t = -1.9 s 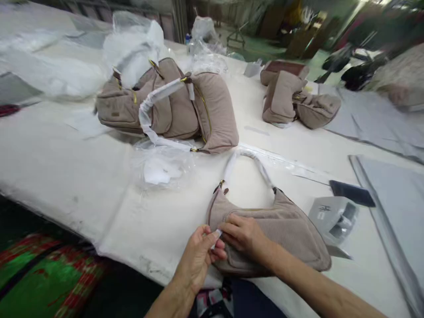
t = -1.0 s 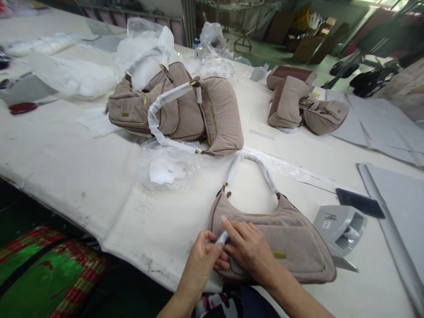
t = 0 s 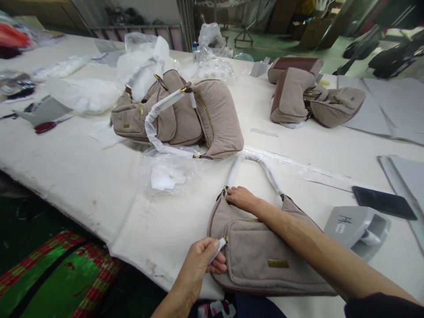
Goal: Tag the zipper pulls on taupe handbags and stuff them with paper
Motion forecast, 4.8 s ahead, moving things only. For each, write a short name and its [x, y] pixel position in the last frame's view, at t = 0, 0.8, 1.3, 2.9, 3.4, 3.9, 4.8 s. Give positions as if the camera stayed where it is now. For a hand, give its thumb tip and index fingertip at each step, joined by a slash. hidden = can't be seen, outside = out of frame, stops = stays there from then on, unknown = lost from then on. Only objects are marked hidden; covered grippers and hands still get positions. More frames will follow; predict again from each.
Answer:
taupe handbag: [272, 249] [273, 252] [267, 288] hidden [214, 219] [228, 237] [285, 283]
small white paper piece: [218, 248] [207, 235] [198, 238] [204, 231] [204, 231] [204, 231] hidden
small white paper piece: hidden hidden hidden hidden [164, 181] [162, 186] [251, 263]
left hand: [221, 239]/[222, 250] [210, 238]/[212, 234] [192, 242]/[194, 234] unknown
right hand: [229, 201]/[230, 202] [252, 190]/[251, 192] [245, 207]/[241, 206] [167, 191]/[167, 188] [165, 181]/[170, 180] [166, 191]/[175, 189] [250, 271]/[260, 272]

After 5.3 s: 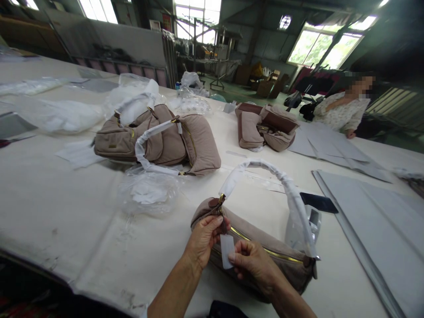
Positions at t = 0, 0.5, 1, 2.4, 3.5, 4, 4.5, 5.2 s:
taupe handbag: [254, 250] [257, 252] [254, 252] [250, 259] [225, 258] [224, 249] [225, 247] [233, 248]
small white paper piece: [227, 251] [225, 232] [223, 230] [218, 230] [198, 220] [204, 213] [193, 210] [204, 211]
left hand: [224, 217]/[225, 219] [221, 217]/[224, 219] [222, 223]/[218, 221] [209, 224]/[201, 209] [199, 222]/[199, 222] [207, 209]/[206, 211] [201, 204]/[199, 206] [209, 206]/[210, 211]
right hand: [228, 255]/[236, 259] [225, 234]/[230, 239] [217, 206]/[215, 203] [216, 216]/[217, 220] unknown

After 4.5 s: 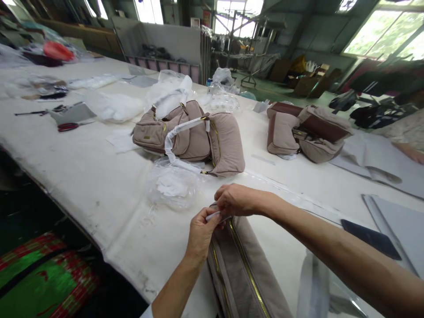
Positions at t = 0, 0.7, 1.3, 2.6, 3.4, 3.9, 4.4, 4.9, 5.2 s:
taupe handbag: [245, 269] [255, 273] [252, 272] [251, 268] [255, 267] [258, 263] [254, 265] [252, 269] [246, 274]
small white paper piece: [213, 216] [225, 220] [226, 221] [222, 220] [227, 224] [229, 222] [232, 228] stops
left hand: [222, 212]/[220, 213] [231, 216]/[231, 221] [230, 220]/[230, 222] [228, 219]/[225, 217] [233, 222]/[228, 222] [234, 222]/[228, 219] [238, 222]/[235, 224] [234, 223]/[235, 230] [233, 228]/[233, 232]
right hand: [222, 215]/[223, 215] [228, 220]/[227, 215] [236, 217]/[237, 218] [228, 216]/[230, 219] [238, 225]/[233, 224] [243, 224]/[238, 223] [241, 227]/[236, 225] [249, 226]/[249, 236] [232, 221]/[236, 232]

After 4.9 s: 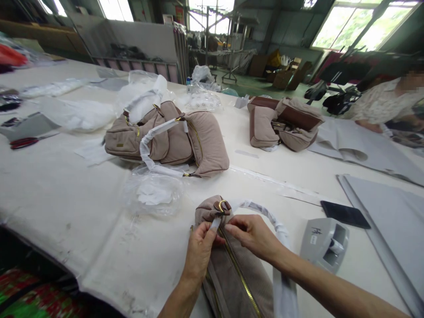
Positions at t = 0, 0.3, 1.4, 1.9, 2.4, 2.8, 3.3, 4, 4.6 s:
taupe handbag: [235, 269] [230, 276] hidden hidden hidden [239, 266] [230, 269] stops
small white paper piece: [215, 226] [214, 228] hidden hidden hidden [217, 226] [211, 230] [210, 230] [205, 229]
piece of clear tape: hidden hidden hidden [347, 283] [342, 287] [327, 246] [216, 231] [213, 228] [209, 227]
right hand: [230, 226]/[231, 236] [212, 224]/[218, 234] [366, 279]/[362, 282] [348, 275]/[348, 279] [339, 288]/[343, 296] [326, 262]/[328, 267] [220, 234]/[221, 241] [217, 229]/[219, 235] [210, 228]/[221, 233]

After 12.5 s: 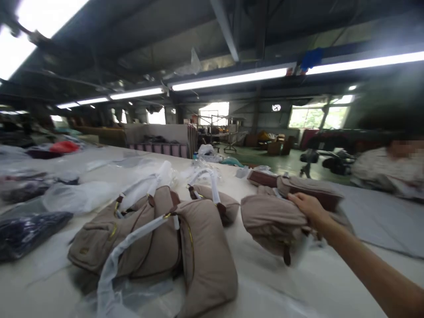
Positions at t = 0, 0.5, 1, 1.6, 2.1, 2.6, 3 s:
right hand: [289, 198]/[290, 205] outside outside unknown

